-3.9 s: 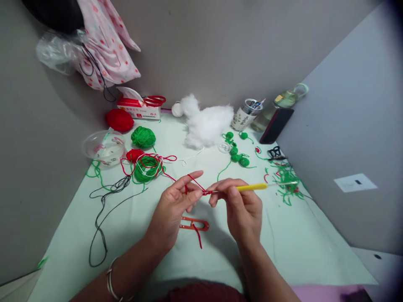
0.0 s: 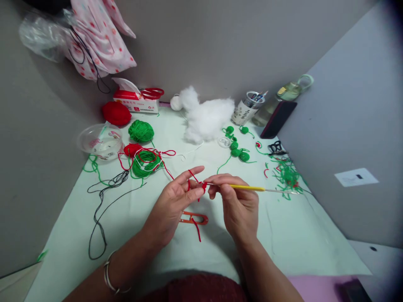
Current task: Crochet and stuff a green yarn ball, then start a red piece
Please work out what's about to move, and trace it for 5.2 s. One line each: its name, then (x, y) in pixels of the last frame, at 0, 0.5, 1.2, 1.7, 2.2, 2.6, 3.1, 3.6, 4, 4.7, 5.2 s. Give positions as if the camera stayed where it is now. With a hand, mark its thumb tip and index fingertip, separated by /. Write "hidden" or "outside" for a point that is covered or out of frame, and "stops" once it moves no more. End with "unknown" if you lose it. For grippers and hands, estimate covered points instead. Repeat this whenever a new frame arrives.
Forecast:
yellow-handled crochet hook: (247, 188) (249, 190) (247, 195) (218, 228) (245, 189) (255, 184) (230, 215) (247, 192) (243, 217) (237, 204) (244, 188)
left hand: (206, 184)/(205, 167) (204, 184)/(205, 169) (207, 186)/(203, 167) (205, 185)/(203, 169) (209, 189)/(209, 174) (201, 182)/(203, 173) (206, 184)/(207, 174) (208, 186)/(206, 169) (203, 184)/(199, 165) (207, 185)/(205, 171) (210, 190)/(210, 177)
right hand: (221, 183)/(214, 183) (221, 184)/(214, 184) (218, 186)/(211, 184) (206, 197)/(194, 191) (219, 185)/(208, 187) (230, 181)/(219, 181) (211, 191)/(202, 185) (218, 185)/(211, 183) (212, 195)/(200, 190) (209, 191)/(200, 186) (221, 182)/(213, 181)

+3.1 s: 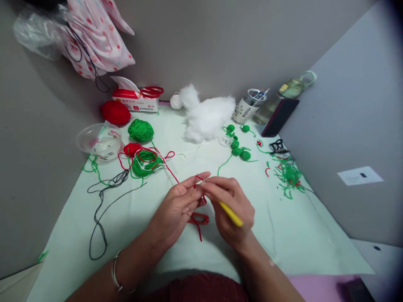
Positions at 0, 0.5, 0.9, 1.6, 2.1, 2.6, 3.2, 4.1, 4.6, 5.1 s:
yellow-handled crochet hook: (232, 216) (249, 192) (245, 218) (239, 204) (246, 188) (255, 181) (255, 191) (246, 205) (224, 221) (232, 220)
left hand: (207, 184)/(208, 173) (209, 186)/(207, 169) (204, 184)/(200, 165) (208, 185)/(206, 170) (211, 190)/(211, 176) (203, 183)/(203, 170) (203, 183)/(203, 168) (206, 182)/(208, 175) (209, 184)/(208, 171) (211, 188)/(204, 166)
right hand: (212, 191)/(202, 185) (219, 185)/(212, 183) (213, 195)/(201, 191) (210, 191)/(201, 186) (222, 182)/(214, 181) (231, 179)/(220, 180) (225, 188)/(214, 184) (218, 191)/(209, 185) (208, 195)/(197, 189) (210, 192)/(201, 186)

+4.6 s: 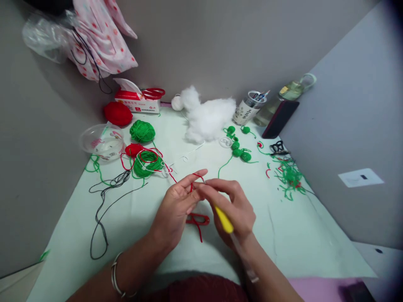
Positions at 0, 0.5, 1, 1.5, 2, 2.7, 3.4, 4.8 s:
yellow-handled crochet hook: (224, 221) (232, 220) (221, 225) (246, 191) (252, 181) (248, 184) (222, 227) (251, 183)
left hand: (209, 184)/(208, 171) (211, 188)/(204, 167) (207, 185)/(203, 169) (210, 190)/(211, 178) (202, 183)/(203, 175) (205, 185)/(200, 165) (205, 184)/(202, 167) (205, 187)/(205, 173)
right hand: (209, 195)/(197, 189) (211, 192)/(202, 186) (209, 198)/(196, 193) (219, 185)/(211, 184) (231, 179)/(222, 180) (223, 182)/(213, 182) (208, 200)/(196, 193) (227, 182)/(220, 181)

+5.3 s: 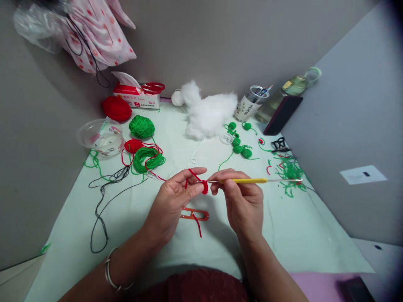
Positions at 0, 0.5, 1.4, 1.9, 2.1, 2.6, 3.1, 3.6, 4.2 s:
yellow-handled crochet hook: (250, 180) (248, 185) (254, 184) (252, 223) (249, 224) (247, 197) (246, 185) (244, 174) (258, 181)
small red crochet piece with working yarn: (205, 187) (203, 182) (201, 183) (200, 181) (197, 183) (200, 185) (205, 187) (224, 191) (227, 197)
left hand: (205, 182)/(205, 170) (204, 181)/(205, 176) (202, 181)/(196, 180) (202, 177)/(196, 177) (199, 176)/(196, 178) (202, 176)/(203, 181) (207, 185)/(191, 156) (187, 177)/(188, 173) (159, 138)/(198, 171)
right hand: (225, 179)/(218, 179) (223, 181)/(217, 179) (229, 180)/(220, 179) (216, 198)/(211, 189) (214, 198)/(208, 189) (219, 188)/(210, 185) (221, 182)/(215, 179) (237, 174)/(230, 178) (245, 181)/(235, 183)

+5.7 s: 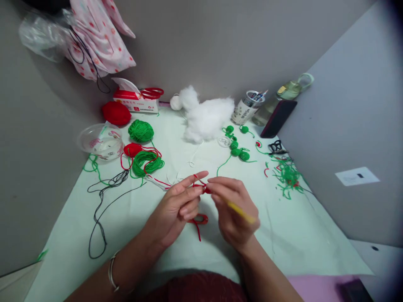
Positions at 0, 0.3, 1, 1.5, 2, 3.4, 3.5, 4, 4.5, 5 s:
yellow-handled crochet hook: (241, 213) (244, 190) (256, 190) (246, 194) (245, 184) (231, 198) (231, 195) (230, 192) (230, 195) (232, 190)
left hand: (206, 185)/(208, 173) (211, 190)/(211, 176) (206, 181)/(206, 173) (208, 185)/(207, 171) (207, 186)/(206, 170) (202, 186)/(200, 168) (199, 185)/(200, 168) (198, 184)/(199, 167) stops
right hand: (213, 195)/(207, 187) (219, 185)/(212, 184) (232, 182)/(224, 181) (217, 187)/(209, 185) (222, 181)/(214, 181) (204, 186)/(202, 189) (203, 187)/(203, 188) (203, 188)/(203, 189) (203, 187)/(202, 189) (202, 188)/(205, 187)

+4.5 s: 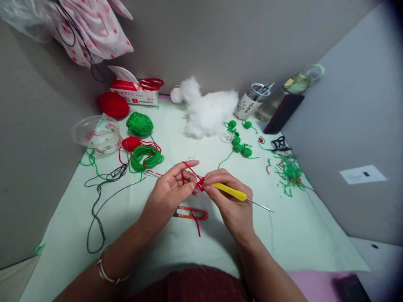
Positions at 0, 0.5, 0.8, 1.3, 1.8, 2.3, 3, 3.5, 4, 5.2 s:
yellow-handled crochet hook: (233, 192) (235, 187) (235, 188) (240, 182) (242, 183) (246, 192) (293, 212) (330, 252) (275, 179) (235, 222)
small red crochet piece with working yarn: (201, 185) (202, 184) (203, 185) (213, 186) (214, 182) (211, 183) (221, 201) (232, 211) (221, 186) (205, 179)
left hand: (198, 181)/(199, 163) (197, 180)/(199, 163) (202, 180)/(200, 161) (204, 188)/(202, 164) (199, 173)/(199, 160) (215, 186)/(203, 162) (225, 194)/(208, 160) (233, 200)/(208, 147) (223, 178)/(208, 139) (208, 174)/(199, 145)
right hand: (204, 184)/(204, 185) (204, 184)/(206, 183) (204, 185)/(207, 185) (213, 183)/(221, 182) (214, 177)/(222, 178) (213, 181)/(220, 184) (253, 199)/(241, 196) (245, 210)/(248, 215) (240, 171)/(229, 175) (216, 184)/(206, 170)

